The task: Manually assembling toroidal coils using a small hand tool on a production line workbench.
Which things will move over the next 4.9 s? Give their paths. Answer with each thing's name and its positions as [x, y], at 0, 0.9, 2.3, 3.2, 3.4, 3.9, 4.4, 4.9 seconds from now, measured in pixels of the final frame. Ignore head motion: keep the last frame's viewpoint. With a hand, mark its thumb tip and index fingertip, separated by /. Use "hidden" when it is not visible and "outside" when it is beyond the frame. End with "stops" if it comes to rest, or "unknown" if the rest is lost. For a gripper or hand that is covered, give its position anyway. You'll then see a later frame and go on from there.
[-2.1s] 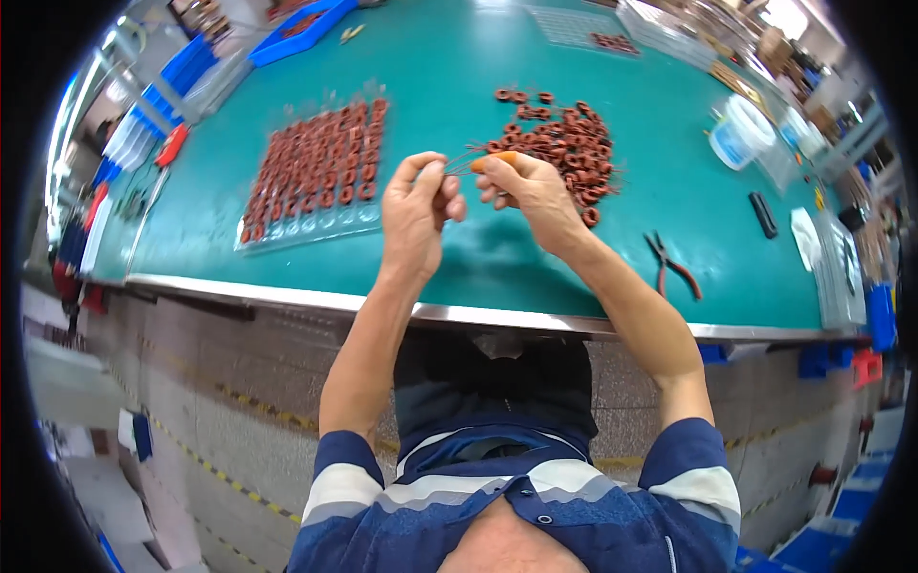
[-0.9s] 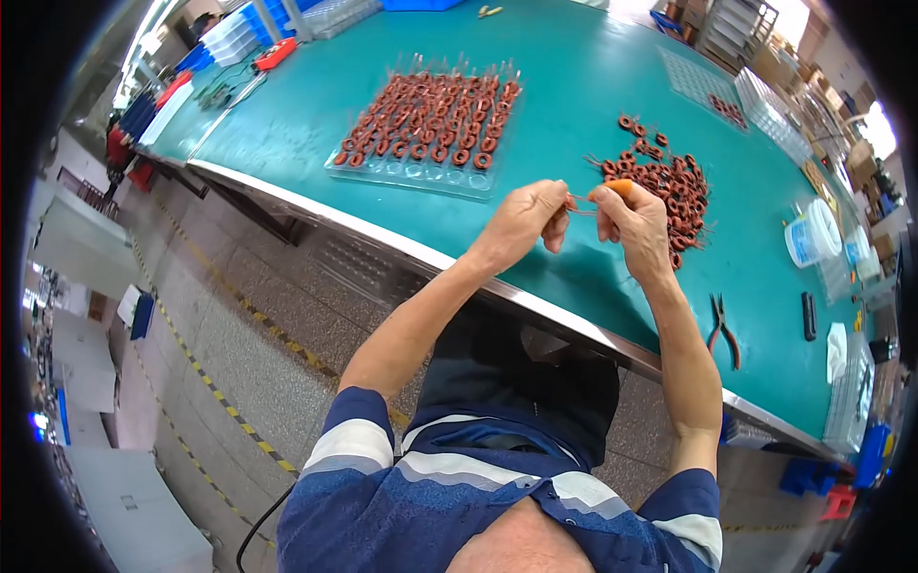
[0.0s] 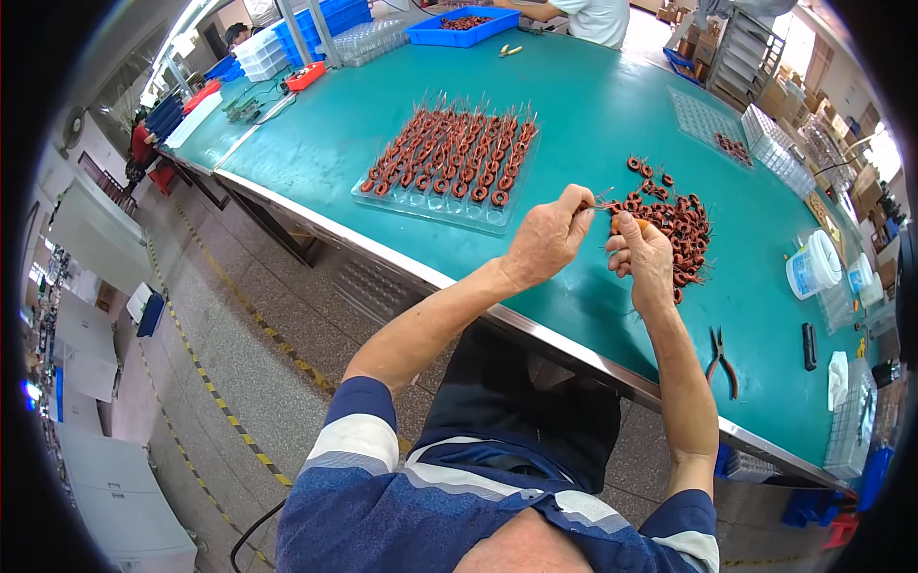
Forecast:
copper-wound toroidal coil: [581, 209] [593, 233] [576, 230] [404, 182] [407, 194] [397, 192] stops
left hand: [591, 212]/[588, 202] [580, 259]/[592, 240] [589, 228]/[590, 227] [501, 239]/[500, 229] [504, 242]/[504, 227] [497, 233]/[495, 229] [505, 227]/[503, 222] [647, 214]/[647, 226]
right hand: [623, 213]/[614, 227] [609, 230]/[605, 244] [615, 222]/[623, 217] [408, 168]/[410, 164] [408, 180]/[411, 171] [621, 267]/[618, 235] [640, 225]/[639, 209] [666, 212]/[666, 199]

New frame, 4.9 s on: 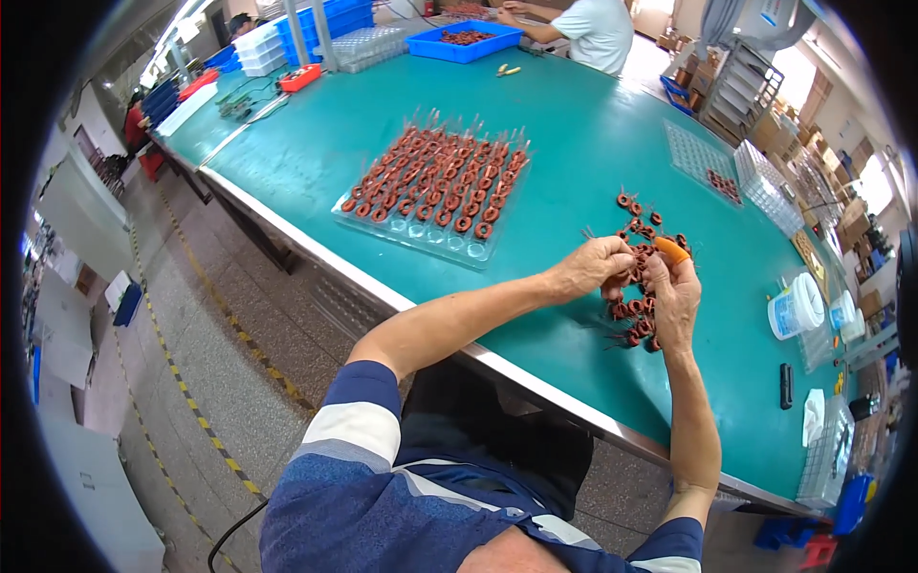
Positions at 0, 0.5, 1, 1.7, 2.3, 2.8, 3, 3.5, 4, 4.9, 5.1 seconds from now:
copper-wound toroidal coil: [638, 265] [633, 277] [640, 279] [624, 243] [628, 253] [639, 257] [636, 266] [615, 243] [648, 276] [637, 276] [635, 270]
left hand: [634, 258]/[633, 269] [633, 264]/[632, 289] [639, 267]/[641, 284] [621, 233]/[630, 241] [637, 260]/[641, 253] [636, 255]/[632, 278] [636, 263]/[632, 279] [626, 250]/[629, 248] [634, 286]/[636, 279] [637, 295]/[636, 273] [637, 275]/[639, 269]
right hand: [654, 258]/[655, 243] [646, 272]/[645, 271] [649, 272]/[650, 272] [659, 258]/[648, 253] [652, 258]/[642, 261] [657, 262]/[652, 260] [658, 267]/[650, 269] [668, 258]/[659, 261] [662, 273]/[649, 278] stops

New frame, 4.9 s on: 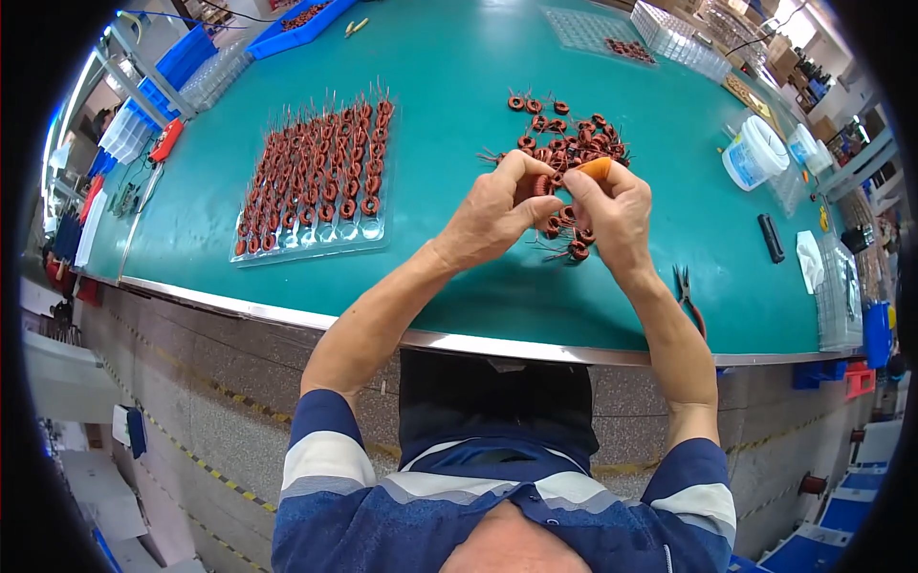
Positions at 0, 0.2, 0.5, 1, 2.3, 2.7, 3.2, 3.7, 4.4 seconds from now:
copper-wound toroidal coil: [544, 185] [534, 182] [536, 174] [537, 173] [282, 238] stops
copper-wound toroidal coil: hidden hidden hidden hidden hidden hidden [543, 187] [526, 160] [508, 188]
left hand: [556, 204]/[546, 180] [542, 185]/[544, 175] [535, 169]/[539, 172] [541, 173]/[537, 184] [520, 137]/[530, 141] [451, 122]/[466, 128] [487, 143]/[497, 153] [516, 154]/[521, 162] [506, 162]/[513, 179]
right hand: [570, 175]/[570, 184] [567, 167]/[564, 182] [572, 157]/[556, 155] [572, 146]/[558, 148] [289, 207]/[298, 182] [529, 213]/[514, 158] [546, 193]/[545, 182] [553, 154]/[545, 151] [515, 176]/[528, 173]

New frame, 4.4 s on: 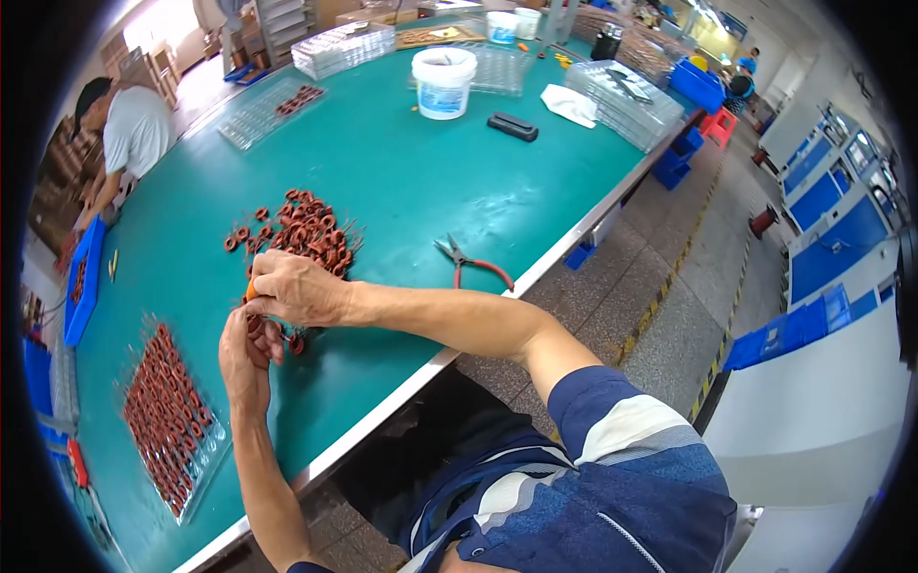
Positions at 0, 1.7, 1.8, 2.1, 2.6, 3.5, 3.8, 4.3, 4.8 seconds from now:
copper-wound toroidal coil: [255, 324] [227, 313] [229, 313] [237, 313] [236, 330] [241, 320] [253, 312] [250, 307] [250, 315]
left hand: [238, 308]/[255, 313] [234, 308]/[234, 292] [236, 307]/[237, 291] [247, 306]/[248, 292] [210, 319]/[244, 323] [248, 308]/[246, 302] [260, 310]/[255, 301] [252, 308]/[253, 298] [254, 303]/[268, 293]
right hand: [249, 314]/[258, 300] [258, 292]/[261, 289] [255, 292]/[260, 290] [258, 275]/[263, 290] [240, 300]/[249, 309] [258, 274]/[275, 285] [261, 281]/[271, 296] [261, 284]/[273, 287] [257, 297]/[255, 290]

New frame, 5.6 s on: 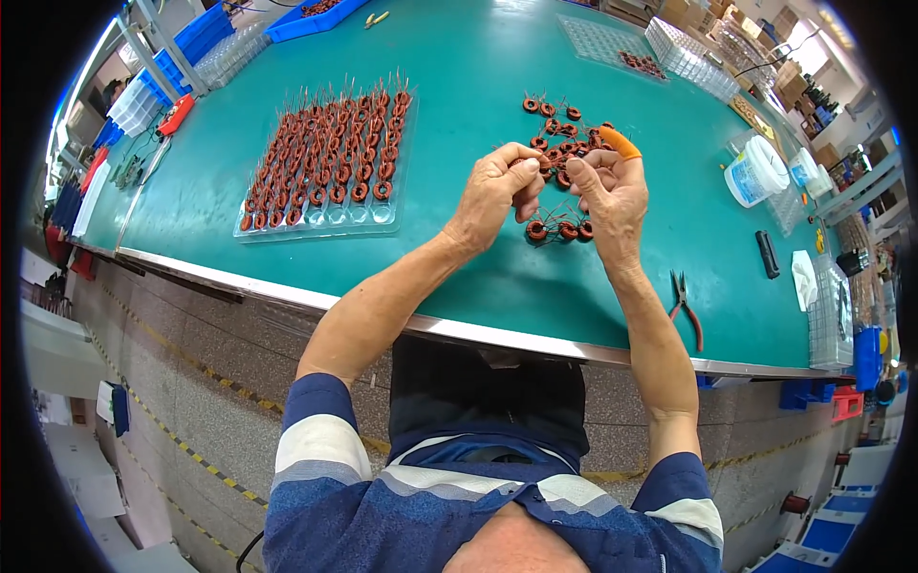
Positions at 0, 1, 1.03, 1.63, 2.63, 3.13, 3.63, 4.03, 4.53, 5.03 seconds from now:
copper-wound toroidal coil: [528, 166] [563, 166] [561, 163] [310, 201] [313, 214] stops
copper-wound toroidal coil: hidden hidden hidden hidden [516, 153] [510, 146] [524, 155] [521, 151] [523, 150] [504, 133]
left hand: [534, 157]/[545, 168] [552, 155]/[569, 166] [544, 148]/[561, 162] [543, 154]/[539, 158] [451, 119]/[468, 129] [520, 147]/[515, 122] [521, 140]/[537, 151] [510, 135]/[532, 138] [509, 132]/[532, 139] [493, 119]/[514, 119]
right hand: [574, 159]/[596, 139] [587, 157]/[586, 153] [590, 146]/[588, 143] [322, 175]/[325, 175] [511, 156]/[514, 136] [517, 125]/[526, 122] [528, 126]/[524, 128] [520, 123]/[523, 121] [520, 125]/[528, 121] [513, 112]/[516, 111]

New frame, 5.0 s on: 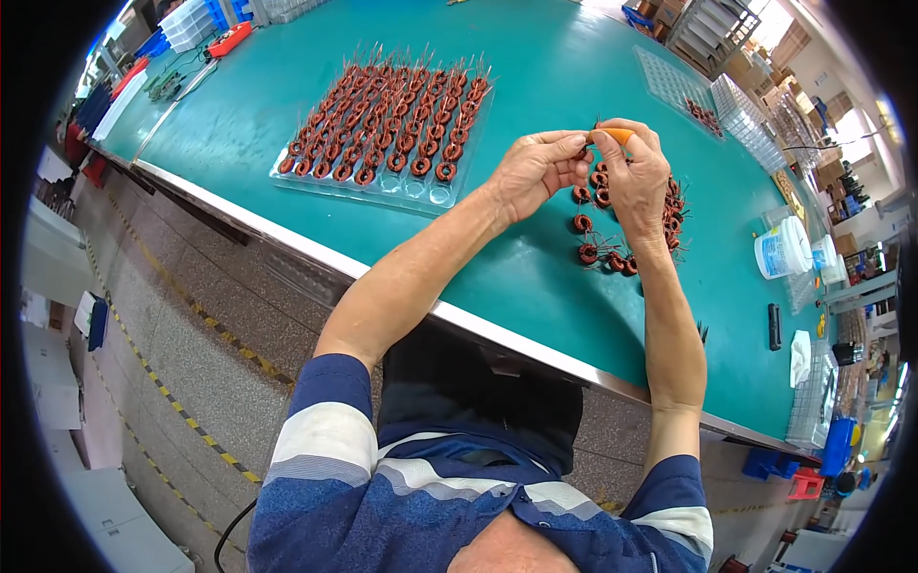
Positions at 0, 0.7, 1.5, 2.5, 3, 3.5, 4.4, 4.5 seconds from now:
copper-wound toroidal coil: [582, 152] [562, 147] [565, 146] [564, 144] [571, 149] [568, 145] stops
left hand: [577, 135]/[595, 142] [574, 139]/[574, 144] [580, 153]/[577, 142] [574, 148]/[573, 142] [580, 149]/[580, 146] [579, 150]/[580, 144] [586, 144]/[585, 151] [587, 145]/[587, 150]
right hand: [598, 135]/[600, 135] [585, 138]/[589, 142] [617, 126]/[605, 129] [601, 136]/[594, 135] [603, 142]/[602, 147] [603, 136]/[586, 145] [597, 142]/[590, 150] [598, 143]/[592, 150]

